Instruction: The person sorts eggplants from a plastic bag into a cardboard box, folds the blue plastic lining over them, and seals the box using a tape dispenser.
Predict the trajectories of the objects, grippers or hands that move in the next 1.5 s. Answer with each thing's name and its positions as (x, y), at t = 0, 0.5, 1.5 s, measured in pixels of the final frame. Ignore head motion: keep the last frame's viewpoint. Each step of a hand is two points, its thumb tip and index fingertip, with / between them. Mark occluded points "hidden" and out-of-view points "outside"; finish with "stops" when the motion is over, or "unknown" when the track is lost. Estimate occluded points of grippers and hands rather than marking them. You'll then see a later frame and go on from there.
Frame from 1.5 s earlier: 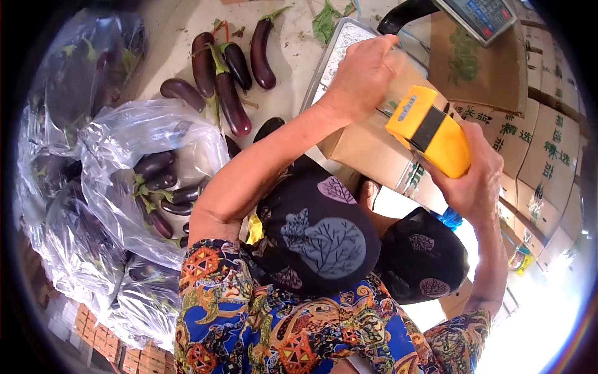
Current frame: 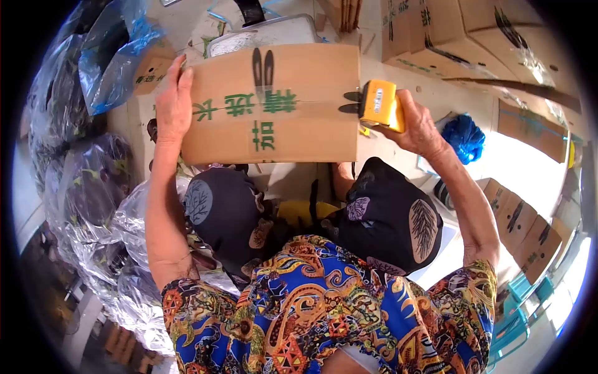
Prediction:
yellow tape dispenser: (381, 106) (358, 110) (364, 113)
left hand: (188, 71)/(182, 56) (319, 88)/(314, 47) (346, 88)/(346, 53)
right hand: (377, 127)/(392, 100) (351, 130)/(367, 102) (356, 120)/(357, 106)

